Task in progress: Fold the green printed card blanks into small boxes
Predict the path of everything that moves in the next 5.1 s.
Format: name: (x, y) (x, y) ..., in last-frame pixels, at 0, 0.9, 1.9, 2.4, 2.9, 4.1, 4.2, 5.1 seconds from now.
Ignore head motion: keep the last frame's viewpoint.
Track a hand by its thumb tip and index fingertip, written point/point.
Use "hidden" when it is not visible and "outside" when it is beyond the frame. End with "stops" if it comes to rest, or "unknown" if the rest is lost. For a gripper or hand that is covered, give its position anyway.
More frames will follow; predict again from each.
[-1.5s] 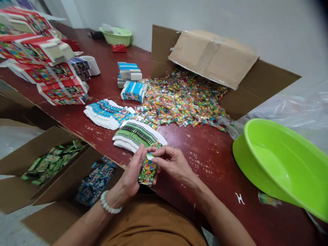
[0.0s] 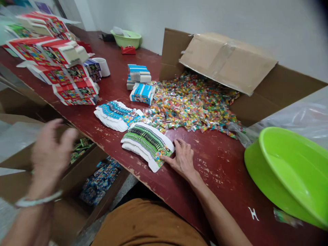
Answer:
green printed card box: (162, 156) (164, 171) (165, 179) (165, 178) (170, 160) (168, 171) (167, 174) (164, 174)
left hand: (82, 129)/(81, 117) (174, 174)/(175, 178) (173, 212)/(179, 182) (176, 206)/(180, 182) (174, 163)/(167, 150) (170, 156)/(167, 150) (167, 154)/(175, 161) (164, 150)/(171, 152)
right hand: (163, 154)/(173, 140) (172, 158)/(175, 150) (181, 198)/(173, 176) (175, 198)/(168, 154) (176, 153)/(172, 156) (174, 157)/(176, 144) (174, 157)/(171, 153) (172, 164)/(166, 163)

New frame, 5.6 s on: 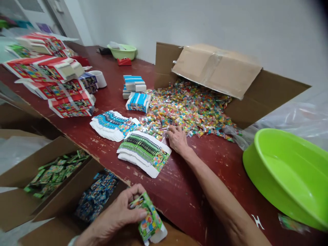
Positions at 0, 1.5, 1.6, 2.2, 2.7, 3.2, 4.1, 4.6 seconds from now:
green printed card box: (148, 219) (157, 190) (160, 193) (155, 192) (153, 189) (150, 188) (150, 182) (127, 181)
left hand: (147, 216)/(147, 206) (159, 167)/(171, 175) (163, 170)/(171, 172) (157, 167)/(167, 175) (154, 162)/(168, 172) (155, 166)/(161, 161) (152, 164)/(157, 159) (121, 160)/(128, 158)
right hand: (169, 136)/(163, 134) (162, 170)/(160, 170) (164, 168)/(160, 170) (162, 175)/(162, 176) (158, 172)/(155, 173) (156, 175)/(156, 175) (147, 200)/(150, 169) (143, 191)/(147, 157)

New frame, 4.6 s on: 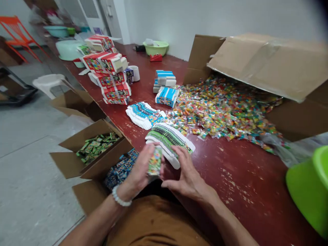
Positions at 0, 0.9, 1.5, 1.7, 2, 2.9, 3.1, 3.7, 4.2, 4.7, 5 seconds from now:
green printed card box: hidden (185, 163) (183, 170) (183, 172) (180, 163) (187, 170) (187, 171) (185, 170) (184, 174) (161, 198) (159, 182)
left hand: (153, 142)/(157, 142) (195, 169)/(196, 177) (196, 187)/(196, 176) (193, 197)/(193, 185) (197, 182)/(191, 177) (191, 159)/(185, 153) (191, 161)/(183, 151) (188, 149)/(194, 171) (188, 157)/(188, 153) (160, 199)/(161, 190) (165, 186)/(167, 180)
right hand: (167, 175)/(174, 146) (200, 150)/(200, 147) (191, 171)/(191, 172) (191, 181)/(190, 173) (189, 165)/(193, 157) (194, 153)/(193, 154) (193, 155)/(193, 153) (191, 154)/(191, 156) (193, 155)/(191, 161) (207, 137)/(203, 135) (198, 151)/(199, 146)

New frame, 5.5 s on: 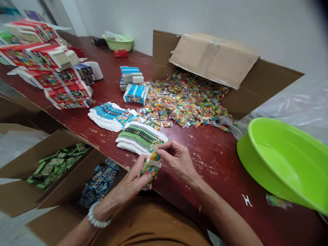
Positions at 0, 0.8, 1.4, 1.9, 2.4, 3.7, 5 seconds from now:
green printed card box: (156, 143) (156, 143) (156, 143) (156, 143) (158, 148) (152, 177) (154, 179)
left hand: (154, 173)/(156, 164) (151, 158)/(154, 154) (146, 149)/(160, 149) (150, 155)/(156, 148) (74, 138)/(83, 129) (168, 185)/(166, 186) (158, 165)/(156, 165)
right hand: (156, 152)/(158, 152) (156, 157)/(152, 155) (152, 159)/(150, 160) (148, 168)/(148, 163) (157, 149)/(165, 139) (164, 174)/(165, 172) (161, 162)/(163, 156)

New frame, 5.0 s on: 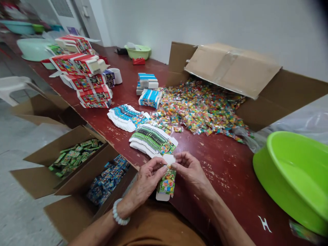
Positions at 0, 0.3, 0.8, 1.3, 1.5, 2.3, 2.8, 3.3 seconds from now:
green printed card box: (167, 180) (164, 178) (164, 175) (163, 176) (161, 179) (138, 187) (144, 177) (147, 179)
left hand: (170, 168)/(167, 168) (168, 162)/(168, 160) (164, 155)/(174, 176) (165, 154)/(171, 156) (163, 156)/(168, 155) (136, 204)/(143, 192) (153, 180)/(156, 168) (151, 161)/(157, 162)
right hand: (173, 165)/(174, 160) (174, 162)/(174, 163) (169, 159)/(170, 160) (169, 160)/(173, 166) (169, 166)/(168, 170) (179, 136)/(179, 138) (152, 166)/(153, 167) (154, 163)/(155, 156)

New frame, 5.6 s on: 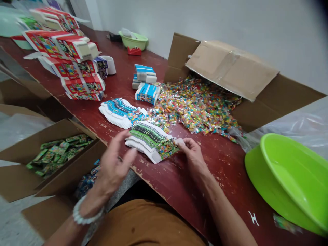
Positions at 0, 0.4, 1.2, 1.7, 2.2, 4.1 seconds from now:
green printed card box: (168, 148) (167, 172) (158, 171) (163, 170) (159, 178) (150, 175)
left hand: (134, 148)/(128, 131) (176, 185)/(174, 191) (174, 179)/(170, 176) (165, 169)/(156, 153) (164, 165)/(157, 155) (152, 154)/(155, 149)
right hand: (177, 144)/(180, 144) (173, 160)/(176, 150) (166, 168)/(169, 158) (169, 160)/(173, 152) (165, 159)/(166, 159) (159, 158)/(150, 157)

